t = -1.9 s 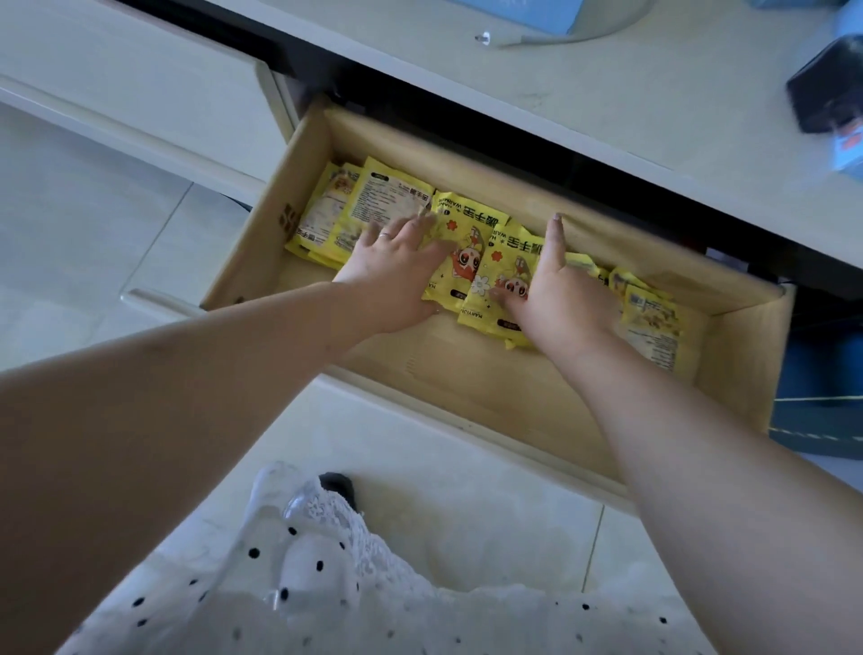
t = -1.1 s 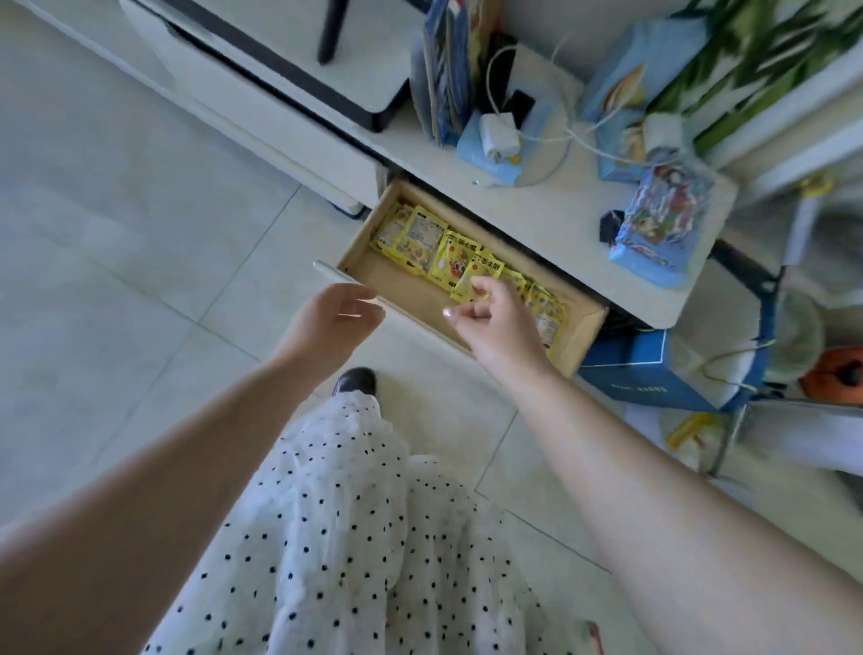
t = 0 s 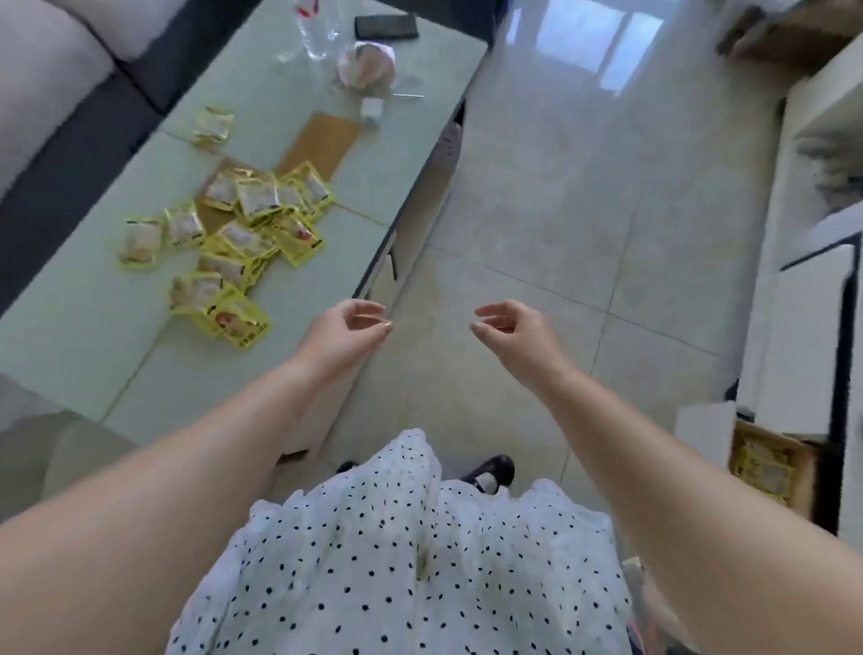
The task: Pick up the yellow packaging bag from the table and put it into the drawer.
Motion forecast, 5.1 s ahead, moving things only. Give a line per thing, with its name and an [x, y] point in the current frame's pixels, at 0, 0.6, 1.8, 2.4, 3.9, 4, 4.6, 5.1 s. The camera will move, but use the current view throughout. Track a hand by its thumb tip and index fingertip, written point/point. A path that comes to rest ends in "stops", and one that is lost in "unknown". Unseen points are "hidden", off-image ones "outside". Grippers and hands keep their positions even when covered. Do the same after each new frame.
bunch of yellow hand-warmer packets: [236, 320] [236, 320] [242, 330] [190, 295] [194, 316] stops
bunch of yellow hand-warmer packets: [297, 238] [297, 238] [298, 240] [256, 190] [244, 224] [248, 230] stops
left hand: [390, 326]/[386, 312] [150, 319]/[150, 315] [238, 311]/[205, 337] [184, 279]/[168, 297] [192, 296]/[177, 316] [196, 297]/[178, 314] [195, 299]/[176, 310] [194, 305]/[176, 317]
right hand: [469, 322]/[471, 314] [243, 270]/[254, 266] [290, 238]/[310, 222] [246, 187]/[269, 193] [240, 228]/[245, 224] [240, 233]/[248, 233] [245, 236]/[263, 232] [243, 236]/[250, 229]

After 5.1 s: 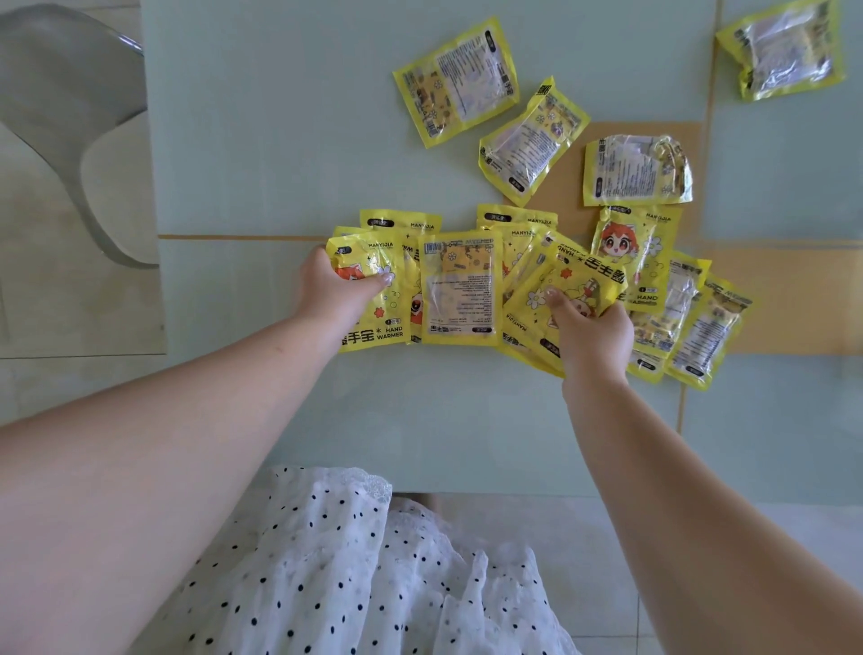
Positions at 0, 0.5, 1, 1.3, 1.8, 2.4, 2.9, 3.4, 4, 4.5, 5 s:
bunch of yellow hand-warmer packets: [371, 286] [322, 308] [314, 425] [434, 583] outside outside outside outside outside outside outside
bunch of yellow hand-warmer packets: [560, 300] [540, 372] [493, 592] outside outside outside outside outside outside outside outside
left hand: [392, 271]/[357, 260] [341, 296]/[312, 278] [319, 435]/[300, 391] [449, 636]/[446, 564] outside outside outside outside outside outside outside
right hand: [552, 285]/[571, 303] [537, 355]/[549, 352] [497, 573]/[515, 580] outside outside outside outside outside outside outside outside

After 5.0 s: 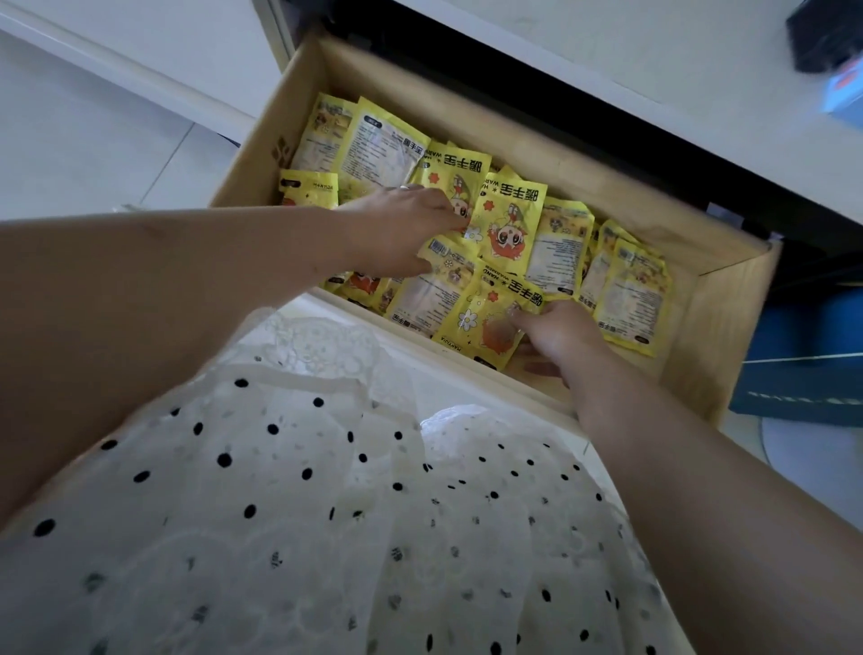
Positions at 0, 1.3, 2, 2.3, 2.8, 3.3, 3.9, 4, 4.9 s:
bunch of yellow hand-warmer packets: [468, 303] [466, 248] stops

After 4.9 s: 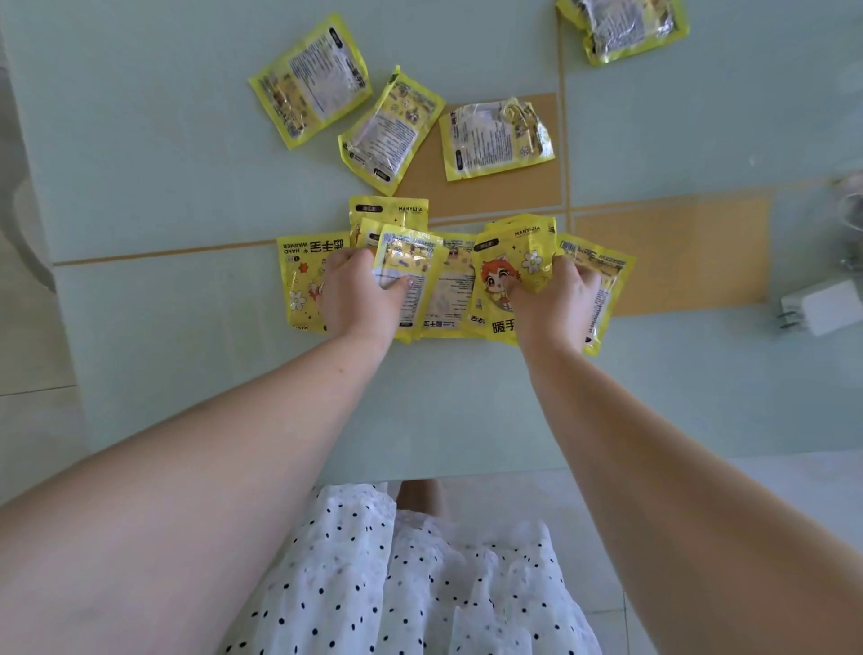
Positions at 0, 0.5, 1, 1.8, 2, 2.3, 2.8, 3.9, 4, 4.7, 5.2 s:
bunch of yellow hand-warmer packets: [402, 280] [308, 274] [311, 282] [287, 301] [286, 301] [280, 360] [406, 581] outside outside outside outside
bunch of yellow hand-warmer packets: [514, 275] [526, 285] [481, 292] [452, 304] [442, 325] [438, 442] outside outside outside outside outside
left hand: [403, 273]/[372, 284] [321, 267]/[297, 249] [320, 263]/[299, 254] [291, 279]/[266, 273] [295, 286]/[278, 272] [295, 353]/[279, 337] [426, 618]/[432, 563] outside outside outside outside
right hand: [510, 275]/[539, 272] [520, 270]/[542, 262] [482, 280]/[507, 274] [448, 294]/[477, 284] [438, 316]/[468, 305] [439, 436]/[470, 427] outside outside outside outside outside

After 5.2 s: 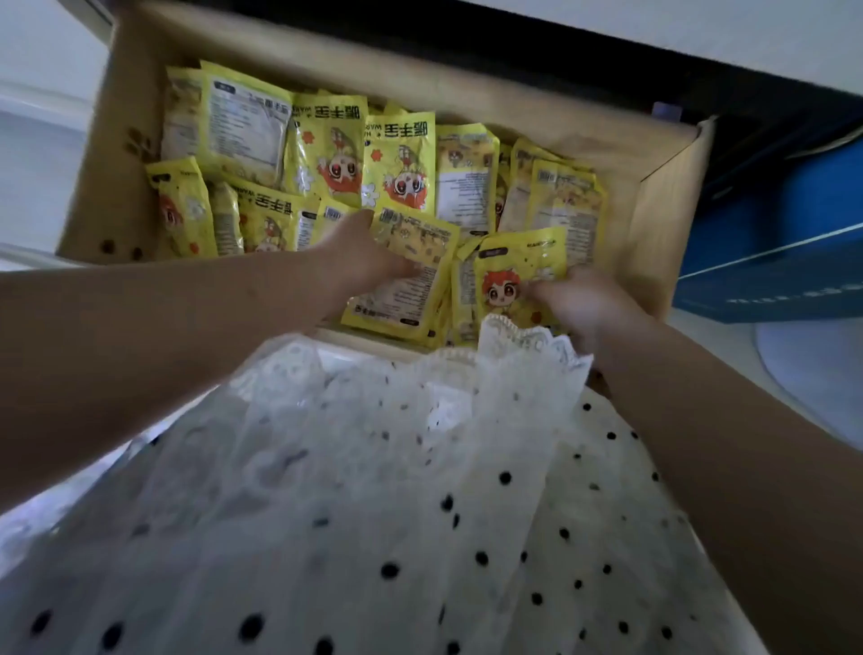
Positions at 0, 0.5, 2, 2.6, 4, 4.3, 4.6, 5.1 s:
bunch of yellow hand-warmer packets: [402, 274] [416, 279] [435, 311] [303, 279] hidden hidden hidden hidden
bunch of yellow hand-warmer packets: [512, 286] [507, 303] [545, 337] [667, 420] hidden hidden hidden hidden
left hand: [428, 263]/[376, 214] [422, 271]/[387, 176] [484, 319]/[524, 299] unknown
right hand: [516, 278]/[521, 280] [558, 304]/[572, 311] [554, 315]/[547, 294] unknown

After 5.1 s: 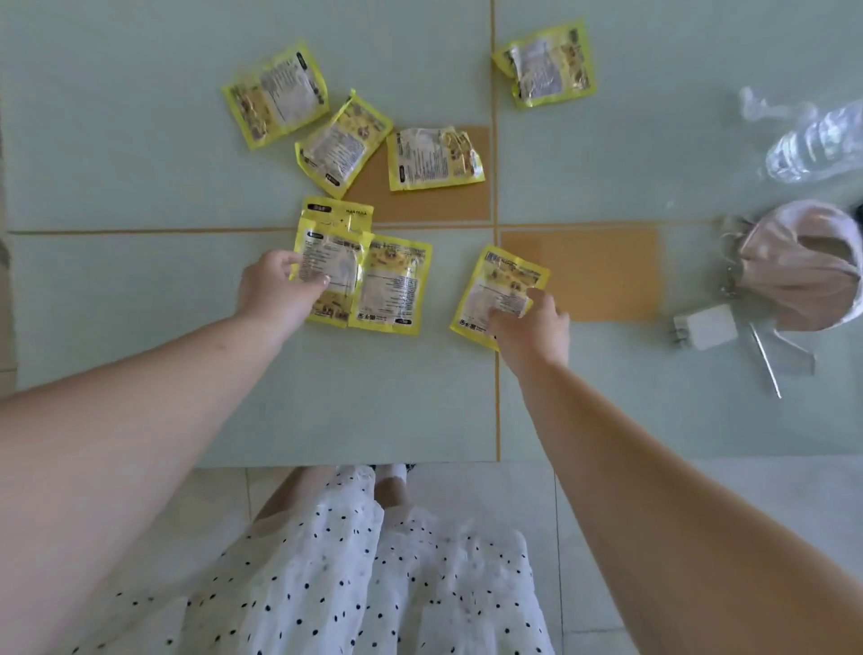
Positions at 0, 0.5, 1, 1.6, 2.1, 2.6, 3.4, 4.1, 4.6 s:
bunch of yellow hand-warmer packets: [330, 270] [327, 269] [321, 240] [345, 245] [348, 161] [363, 178] [394, 342] outside outside
bunch of yellow hand-warmer packets: [499, 297] [495, 288] [392, 281] [394, 276] [422, 157] [428, 182] [525, 399] outside outside
left hand: [327, 275]/[303, 260] [330, 268]/[286, 247] [310, 232]/[295, 232] [338, 231]/[322, 238] [347, 145]/[333, 135] [355, 167]/[334, 149] [403, 339]/[397, 323] outside outside
right hand: [495, 308]/[528, 288] [479, 287]/[532, 254] [372, 277]/[400, 270] [382, 268]/[396, 263] [426, 167]/[448, 146] [433, 191]/[446, 169] [514, 387]/[533, 379] outside outside

